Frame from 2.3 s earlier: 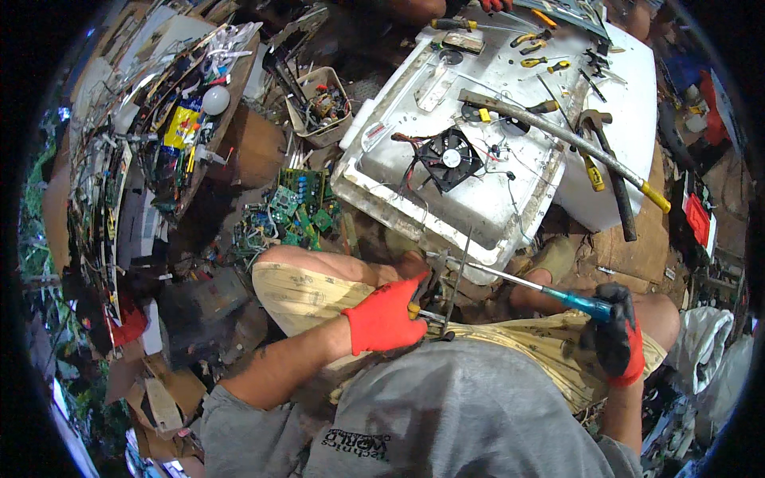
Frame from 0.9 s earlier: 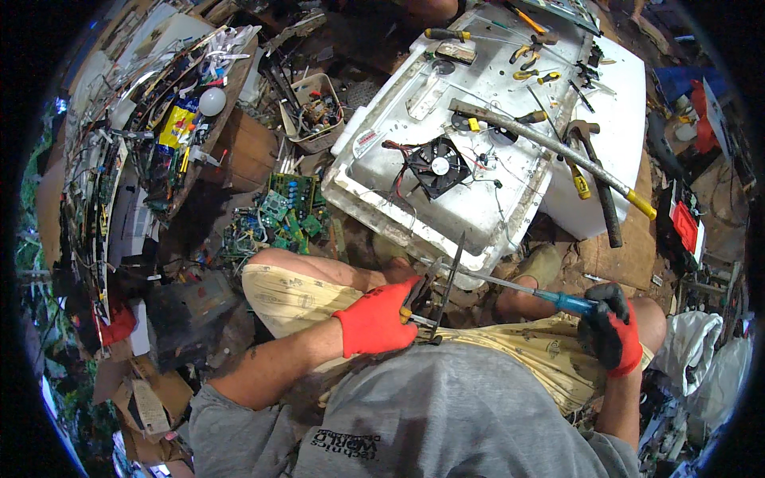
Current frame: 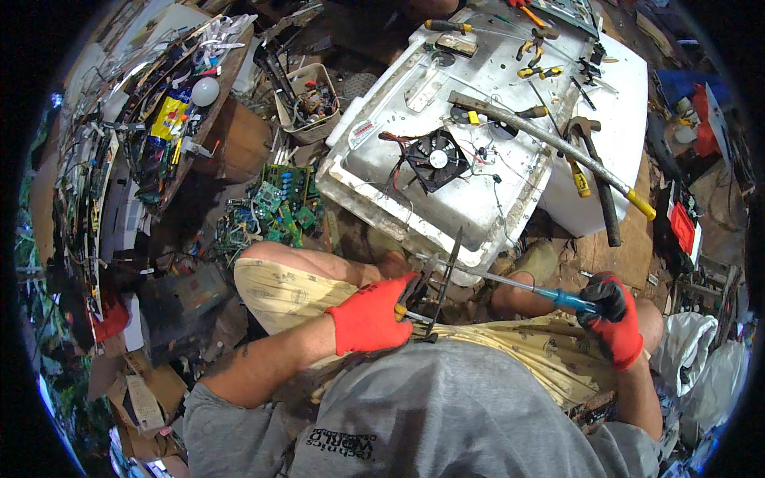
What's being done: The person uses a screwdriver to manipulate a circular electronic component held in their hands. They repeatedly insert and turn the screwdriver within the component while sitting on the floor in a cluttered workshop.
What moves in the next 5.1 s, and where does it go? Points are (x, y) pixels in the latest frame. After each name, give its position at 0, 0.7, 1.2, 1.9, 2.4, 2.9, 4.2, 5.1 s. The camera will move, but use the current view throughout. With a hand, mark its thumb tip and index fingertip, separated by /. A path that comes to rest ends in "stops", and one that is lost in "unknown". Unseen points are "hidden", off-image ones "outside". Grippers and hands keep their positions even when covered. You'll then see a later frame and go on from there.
left hand: (407, 324)/(411, 273) (407, 326)/(408, 280) (407, 324)/(408, 277) (409, 325)/(410, 278) (412, 324)/(421, 288) (416, 323)/(426, 287) (410, 321)/(418, 282) (412, 321)/(417, 284)
right hand: (589, 325)/(591, 290) (599, 297)/(587, 295) (597, 295)/(588, 289) (595, 298)/(592, 289) (601, 299)/(598, 295) (603, 303)/(597, 299) (592, 307)/(584, 291) (577, 315)/(576, 289)

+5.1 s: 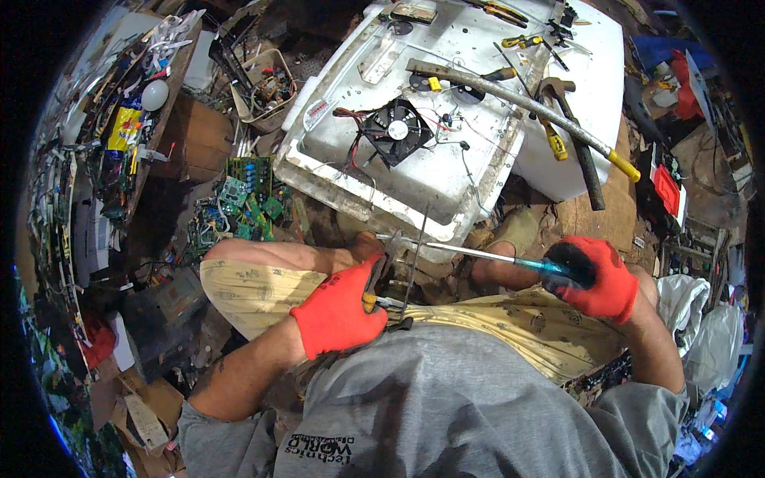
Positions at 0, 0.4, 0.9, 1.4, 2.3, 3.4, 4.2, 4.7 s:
long screwdriver with teal handle: (508, 259) (508, 255) (508, 253) (507, 252) (507, 250) (502, 254) (500, 229) (492, 234)
black metal ring plate with bolts: (415, 262) (416, 261) (415, 261) (413, 258) (421, 254) (401, 241) (429, 243) (432, 253)
pliers with yellow-orange handles: (381, 269) (380, 270) (381, 269) (383, 263) (365, 189) (390, 189) stops
left hand: (384, 307)/(385, 267) (384, 311)/(381, 262) (385, 309)/(380, 260) (379, 300)/(361, 247) (362, 223)/(348, 177) (412, 249)/(400, 212) (459, 291)/(467, 260) (448, 284)/(452, 258)
right hand: (564, 287)/(560, 259) (557, 282)/(557, 252) (556, 279)/(557, 244) (541, 277)/(543, 250) (534, 271)/(542, 256) (528, 282)/(530, 258) (494, 274)/(491, 262) (485, 287)/(480, 266)

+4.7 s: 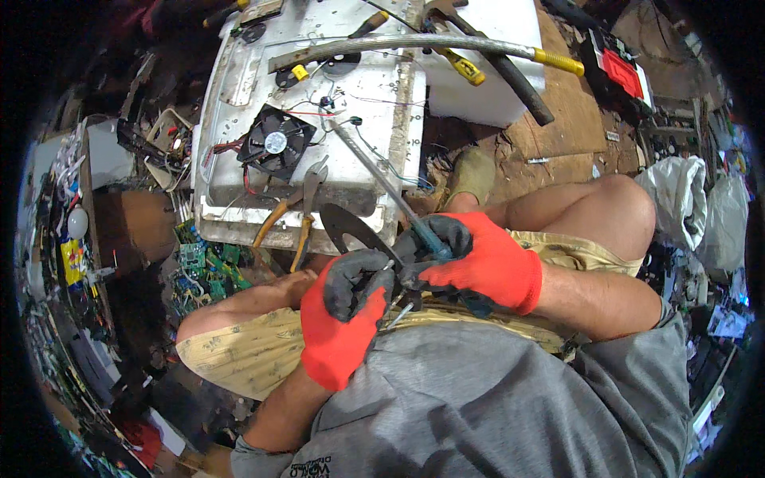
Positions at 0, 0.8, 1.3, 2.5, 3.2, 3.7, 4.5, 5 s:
long screwdriver with teal handle: (409, 215) (381, 235) (378, 235) (433, 295) (457, 302) (459, 294) (478, 280) (474, 279)
black metal ring plate with bolts: (368, 251) (351, 257) (349, 260) (339, 271) (353, 271) (354, 273) (349, 256) (332, 255)
left hand: (381, 289)/(374, 261) (352, 299)/(344, 272) (342, 291)/(330, 268) (303, 292)/(304, 273) (326, 306)/(323, 280) (326, 304)/(324, 275) (361, 321)/(339, 263) (360, 312)/(327, 259)
right hand: (421, 281)/(409, 257) (407, 305)/(382, 261) (404, 303)/(373, 253) (519, 329)/(493, 306) (531, 318)/(505, 291) (529, 324)/(512, 287) (526, 308)/(508, 275) (520, 304)/(502, 274)

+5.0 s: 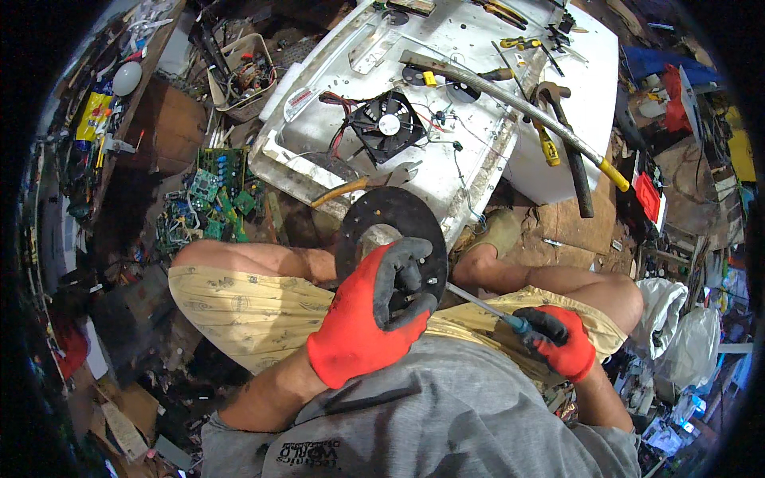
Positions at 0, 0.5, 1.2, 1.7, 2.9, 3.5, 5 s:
long screwdriver with teal handle: (501, 315) (479, 242) (462, 241) (462, 240) (468, 233) (478, 233) (457, 234)
black metal ring plate with bolts: (391, 249) (374, 239) (380, 264) (400, 249) (436, 261) (433, 257) (426, 272)
left hand: (428, 307)/(424, 249) (422, 304)/(415, 255) (430, 324)/(436, 310) (427, 323)/(418, 302) (413, 310)/(410, 269) (422, 297)/(426, 265) (381, 304)/(409, 278)
right hand: (533, 346)/(524, 318) (484, 316)/(475, 288) (462, 325)/(456, 291) (464, 326)/(452, 290) (462, 319)/(454, 279) (463, 314)/(460, 271) (477, 296)/(472, 256)

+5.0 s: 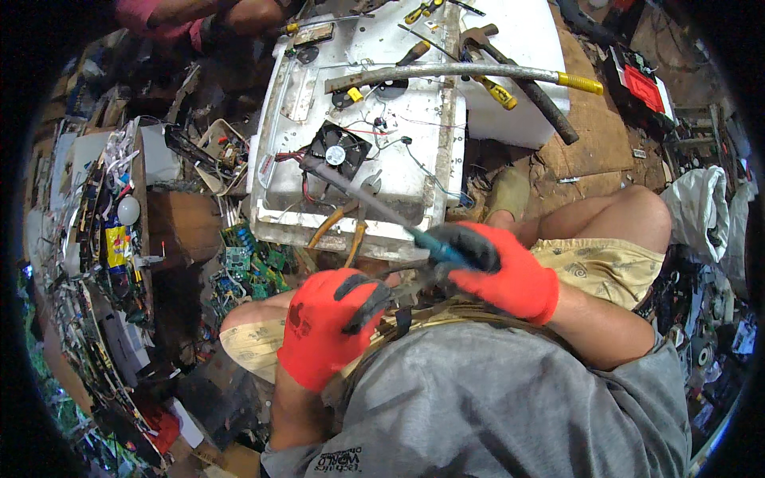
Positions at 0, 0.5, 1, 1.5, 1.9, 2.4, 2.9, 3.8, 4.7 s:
long screwdriver with teal handle: (410, 228) (439, 191) (442, 152) (447, 188) (421, 207) (400, 227) (391, 251) (461, 272) (460, 278)
black metal ring plate with bolts: (394, 272) (366, 270) (370, 266) (377, 261) (388, 273) (383, 276) (391, 269) (376, 263) (379, 271)
left hand: (373, 312)/(379, 284) (355, 319)/(347, 301) (366, 335)/(365, 333) (369, 312)/(346, 294) (348, 271)/(345, 246) (348, 254)/(324, 227) (377, 271)/(360, 240) (348, 248)/(359, 239) (370, 255)/(369, 248)
right hand: (451, 278)/(436, 241) (497, 239)/(473, 193) (470, 223)/(459, 205) (455, 240)/(446, 237) (450, 234)/(451, 258) (446, 280)/(436, 268) (434, 310)/(425, 284) (524, 312)/(509, 271) (522, 311)/(504, 276)

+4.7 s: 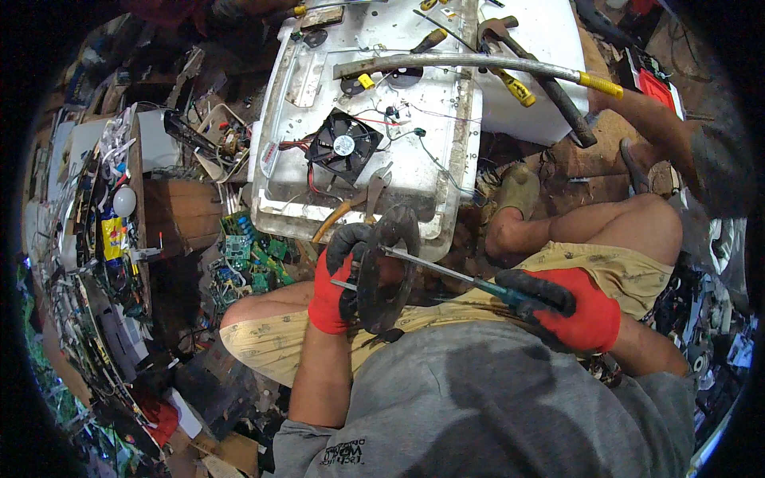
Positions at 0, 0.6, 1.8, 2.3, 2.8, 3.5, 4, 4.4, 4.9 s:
long screwdriver with teal handle: (473, 281) (490, 303) (495, 284) (507, 261) (507, 252) (508, 246) (530, 231) (532, 235) (537, 230)
black metal ring plate with bolts: (388, 269) (398, 288) (395, 282) (400, 278) (396, 279) (399, 273) (397, 278) (400, 275) (401, 269)
left hand: (380, 253)/(378, 245) (384, 279)/(385, 264) (384, 269)/(385, 248) (380, 275)/(385, 254) (382, 273)/(378, 251) (382, 278)/(379, 250) (390, 278)/(384, 250) (396, 281)/(389, 250) (394, 283)/(387, 250)
right hand: (534, 318)/(518, 281) (549, 333)/(531, 308) (557, 312)/(547, 290) (594, 248)/(584, 226) (590, 258)/(589, 238) (575, 246)/(579, 222) (599, 227)/(589, 216) (607, 215)/(589, 227) (605, 234)/(596, 219)

